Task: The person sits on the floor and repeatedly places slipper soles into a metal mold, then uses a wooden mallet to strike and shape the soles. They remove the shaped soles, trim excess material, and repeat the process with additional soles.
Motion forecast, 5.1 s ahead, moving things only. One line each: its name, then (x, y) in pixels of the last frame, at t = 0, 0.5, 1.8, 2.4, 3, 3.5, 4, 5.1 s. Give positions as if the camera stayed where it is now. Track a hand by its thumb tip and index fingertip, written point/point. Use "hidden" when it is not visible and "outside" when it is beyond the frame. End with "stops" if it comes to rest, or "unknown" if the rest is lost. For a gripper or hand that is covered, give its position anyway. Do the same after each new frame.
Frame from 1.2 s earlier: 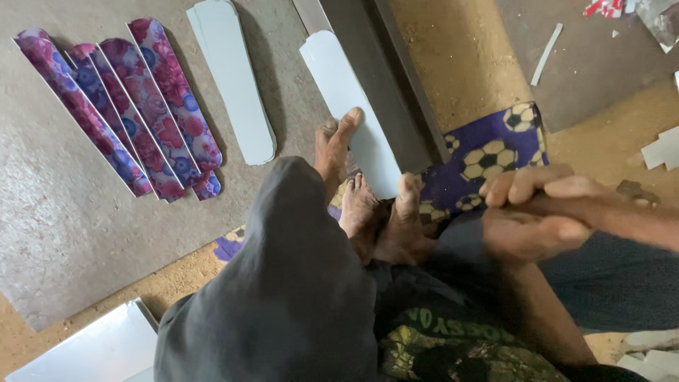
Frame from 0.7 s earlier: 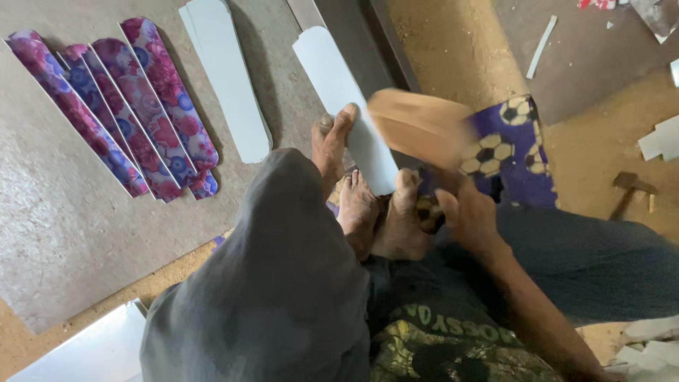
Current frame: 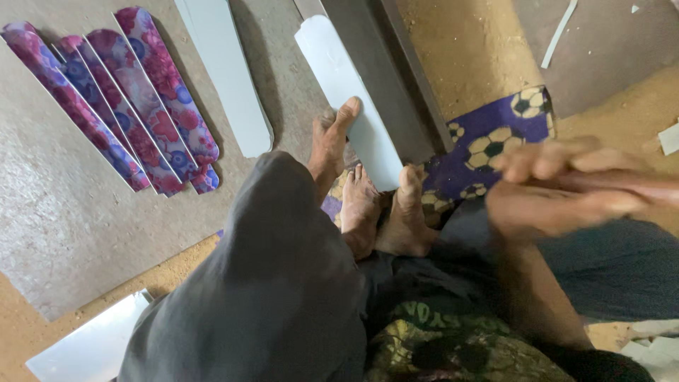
wooden mallet: (642, 186) (453, 81) (429, 59) (428, 22) (402, 70) (457, 93) (635, 196) (434, 89)
pale blue-white sole-shaped sheet: (348, 101) (346, 102) (347, 103) (349, 103) (347, 101) (326, 64) (334, 76) (338, 95)
left hand: (353, 104)/(359, 111) (351, 105)/(358, 110) (352, 108)/(356, 109) (353, 108)/(358, 109) (373, 141)/(372, 143) (357, 113)/(361, 116) (357, 117)/(361, 127) (370, 145)/(369, 151)
right hand: (576, 179)/(547, 165) (464, 169)/(466, 170) (518, 131)/(480, 142) (469, 98)/(446, 116) (431, 135)/(429, 144) (469, 164)/(447, 189) (566, 178)/(546, 161) (478, 154)/(455, 169)

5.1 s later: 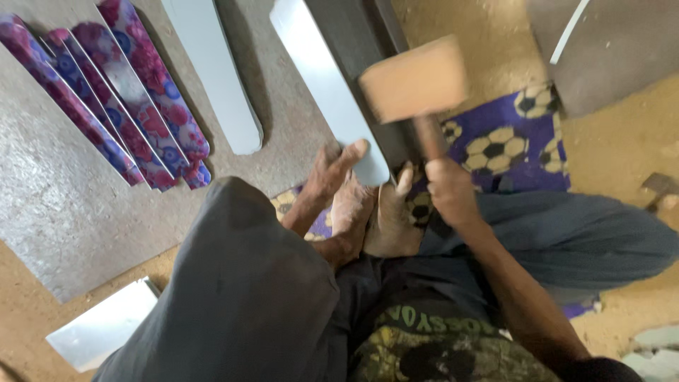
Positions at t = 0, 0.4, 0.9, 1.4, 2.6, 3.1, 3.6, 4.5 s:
wooden mallet: (418, 95) (494, 39) (392, 54) (366, 119) (366, 119) (378, 119) (362, 119) (470, 110)
pale blue-white sole-shaped sheet: (329, 90) (336, 100) (338, 100) (372, 102) (304, 157) (301, 160) stops
left hand: (360, 146)/(363, 149) (365, 153)/(368, 157) (365, 154)/(368, 159) (319, 161)/(324, 144) (385, 164)/(358, 107) (382, 163)/(355, 108) stops
right hand: (474, 159)/(451, 172) (466, 133)/(443, 149) (448, 116)/(433, 140) (451, 118)/(451, 99) (413, 139)/(422, 123) (442, 165)/(432, 183) (431, 160)/(421, 173) (500, 184)/(496, 186)

